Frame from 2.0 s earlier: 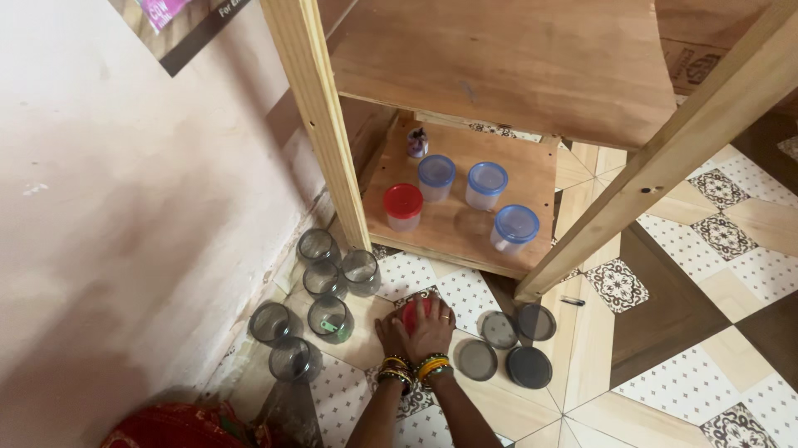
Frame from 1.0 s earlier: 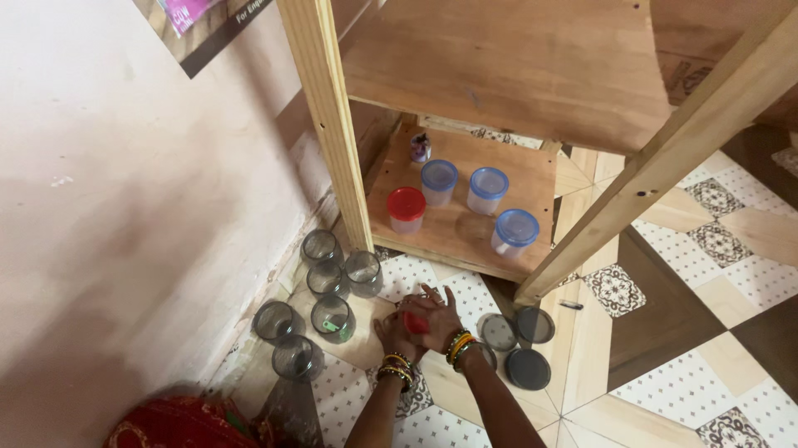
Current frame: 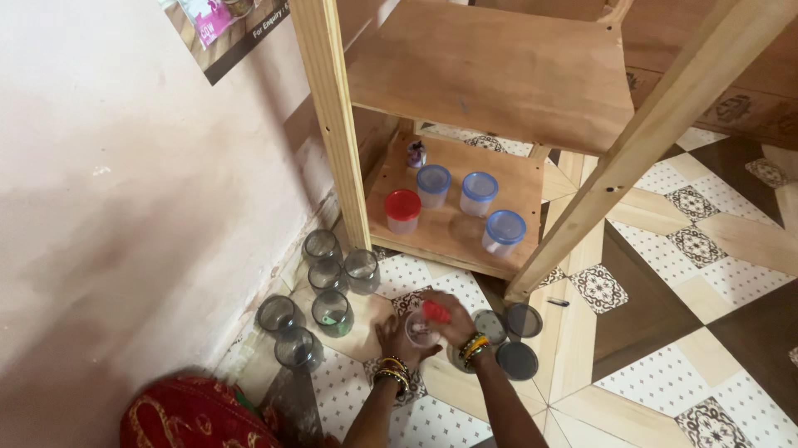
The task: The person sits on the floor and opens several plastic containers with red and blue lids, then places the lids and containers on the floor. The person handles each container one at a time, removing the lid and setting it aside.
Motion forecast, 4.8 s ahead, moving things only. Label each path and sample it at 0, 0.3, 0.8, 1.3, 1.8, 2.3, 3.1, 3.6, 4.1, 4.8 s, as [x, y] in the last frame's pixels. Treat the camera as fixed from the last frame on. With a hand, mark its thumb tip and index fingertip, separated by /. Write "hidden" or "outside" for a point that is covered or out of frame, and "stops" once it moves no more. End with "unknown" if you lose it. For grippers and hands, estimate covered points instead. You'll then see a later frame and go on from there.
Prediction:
red plastic lid: [435, 311] [498, 334] [494, 317] stops
clear plastic container: [421, 330] [409, 325] [382, 304] stops
blue plastic lid: [505, 227] [505, 227] [505, 227] [499, 223] [447, 310] [421, 336] stops
clear plastic container: [500, 243] [500, 243] [500, 243] [490, 238] [444, 319] [418, 345] stops
left hand: [441, 353]/[412, 312] [431, 335]/[382, 318] [414, 312]/[389, 333] [472, 256]/[472, 226] [428, 309]/[440, 299] [413, 335]/[427, 325] [427, 331]/[425, 313] [428, 332]/[421, 315] [424, 327]/[425, 316] [432, 331]/[427, 313]
right hand: [429, 323]/[426, 299] [506, 319]/[505, 309] [515, 324]/[527, 306] [474, 237]/[502, 208] [435, 319]/[451, 293] [406, 344]/[428, 320] [407, 337]/[432, 317] [407, 343]/[430, 308] [415, 356]/[417, 319] [409, 340]/[412, 329]

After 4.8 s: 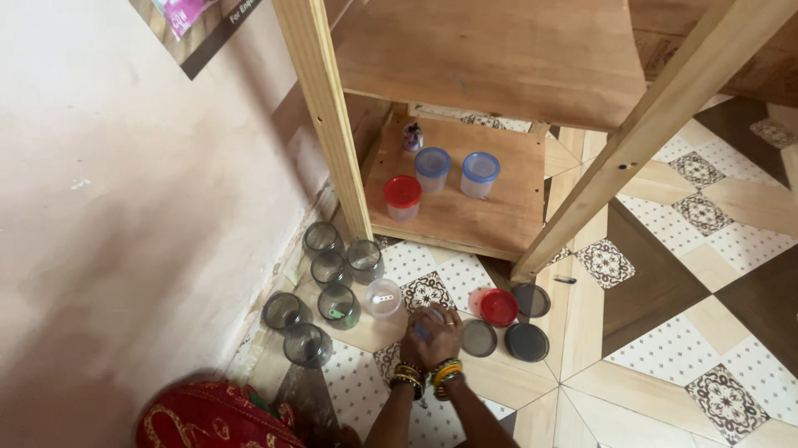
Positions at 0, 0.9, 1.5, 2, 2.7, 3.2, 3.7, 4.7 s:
left hand: [434, 320]/[427, 301] [445, 329]/[427, 306] [442, 340]/[431, 309] [424, 318]/[422, 307] [437, 332]/[419, 310] [440, 338]/[419, 309] [430, 331]/[417, 314] [426, 322]/[422, 307]
right hand: [411, 330]/[412, 319] [420, 339]/[415, 314] [414, 337]/[416, 312] [406, 325]/[435, 303] [405, 325]/[436, 302] [410, 337]/[414, 301] [407, 339]/[415, 312] [417, 345]/[412, 306]

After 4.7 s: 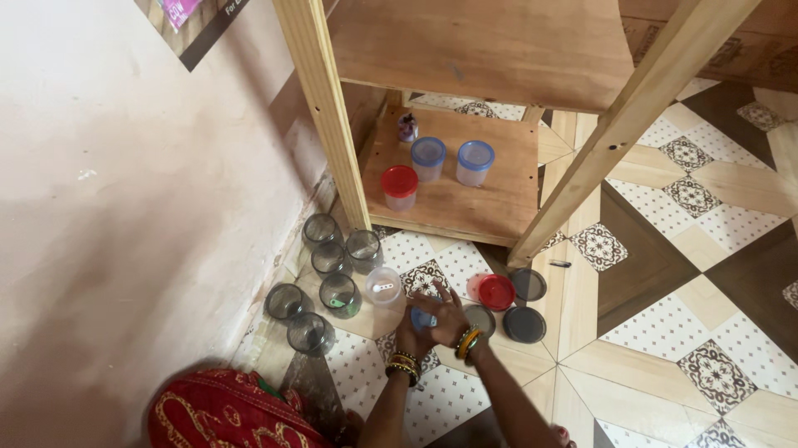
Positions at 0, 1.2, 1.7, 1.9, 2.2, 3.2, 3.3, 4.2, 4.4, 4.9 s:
blue plastic lid: [424, 317] [418, 310] [420, 321] [419, 315] [432, 314] [484, 319] stops
clear plastic container: [421, 326] [416, 321] [419, 329] [417, 325] [425, 330] [399, 260] stops
red plastic lid: [399, 180] [399, 180] [399, 180] [399, 180] [399, 180] [399, 180] [399, 180] [409, 188] [446, 246] [430, 326]
clear plastic container: [400, 198] [400, 198] [400, 198] [400, 198] [400, 198] [400, 198] [400, 198] [410, 207] [429, 254] [425, 335]
left hand: [427, 311]/[423, 297] [431, 317]/[421, 299] [439, 325]/[423, 298] [438, 320]/[423, 296] [449, 333]/[426, 302] [407, 275]/[403, 290] [404, 272]/[416, 278] [402, 195]/[392, 187] [449, 273]/[425, 237] [447, 339]/[427, 312]
right hand: [418, 335]/[413, 296] [407, 317]/[411, 301] [409, 324]/[423, 290] [406, 320]/[424, 294] [430, 314]/[433, 295] [494, 323]/[505, 308] [490, 317]/[500, 302] [439, 198]/[429, 194] [467, 231]/[459, 235] [436, 317]/[446, 304]

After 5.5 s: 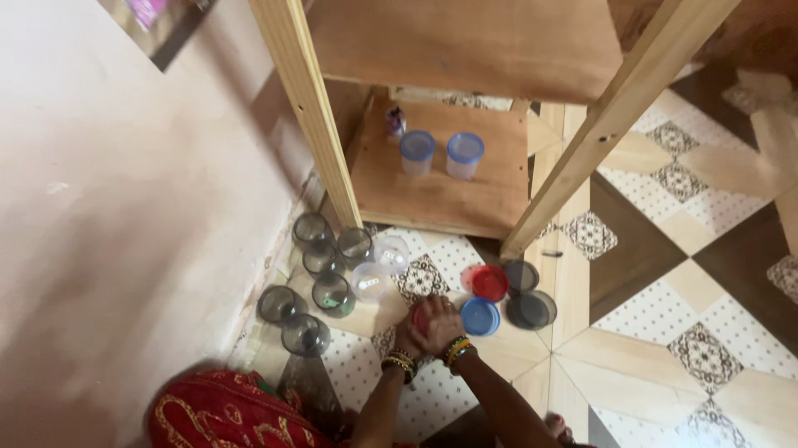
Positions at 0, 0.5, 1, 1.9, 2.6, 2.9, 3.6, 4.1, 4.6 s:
left hand: [436, 323]/[424, 300] [421, 312]/[418, 303] [435, 323]/[416, 297] [425, 316]/[416, 296] [421, 313]/[418, 299] [416, 307]/[419, 298] [424, 312]/[413, 296] stops
right hand: [411, 328]/[425, 296] [406, 318]/[428, 297] [402, 317]/[414, 283] [402, 319]/[422, 290] [402, 315]/[429, 290] [410, 336]/[406, 300] [408, 334]/[408, 299] [396, 317]/[419, 291] [398, 314]/[426, 283]

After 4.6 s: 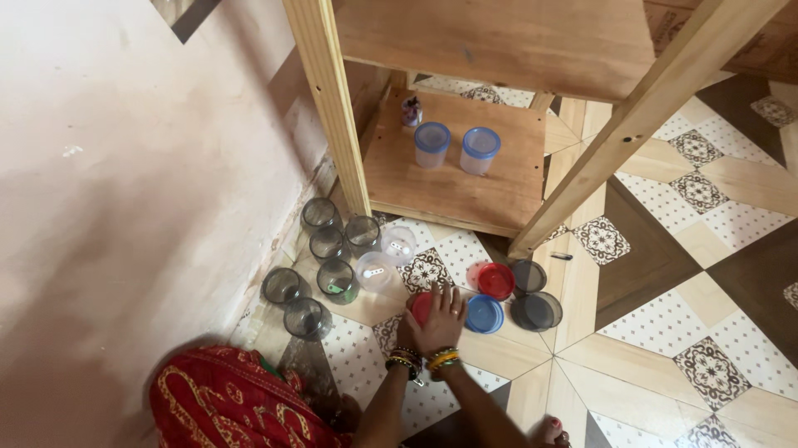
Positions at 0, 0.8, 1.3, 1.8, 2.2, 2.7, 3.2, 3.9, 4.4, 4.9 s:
right hand: [405, 311]/[435, 282] [399, 313]/[434, 287] [409, 333]/[409, 292] [408, 327]/[415, 294] [402, 314]/[426, 278] [416, 339]/[403, 307] [409, 328]/[420, 291] [403, 317]/[426, 289] [405, 315]/[426, 279] [410, 334]/[412, 293]

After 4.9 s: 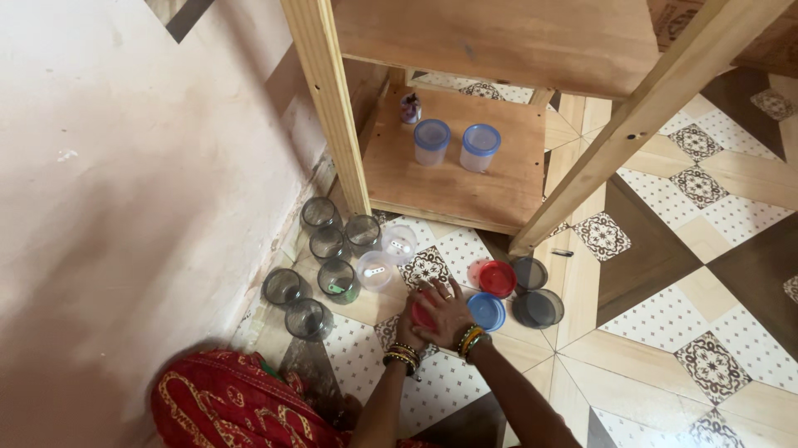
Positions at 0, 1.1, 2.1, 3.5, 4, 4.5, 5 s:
red plastic lid: [424, 315] [481, 298] [499, 270] stops
clear plastic container: [420, 324] [395, 313] [369, 306] stops
clear container with blue lid: [479, 147] [479, 147] [479, 147] [437, 312] [429, 307] [432, 319] [428, 317]
left hand: [436, 315]/[422, 292] [418, 318]/[370, 303] [469, 175]/[461, 166] [435, 312]/[433, 295] [417, 299]/[429, 287] [439, 309]/[434, 292] [433, 316]/[423, 298]
right hand: [414, 333]/[415, 291] [491, 284]/[488, 274] [502, 184]/[509, 171] [417, 316]/[440, 292] [407, 303]/[437, 282] [426, 337]/[421, 303] [415, 327]/[425, 294]

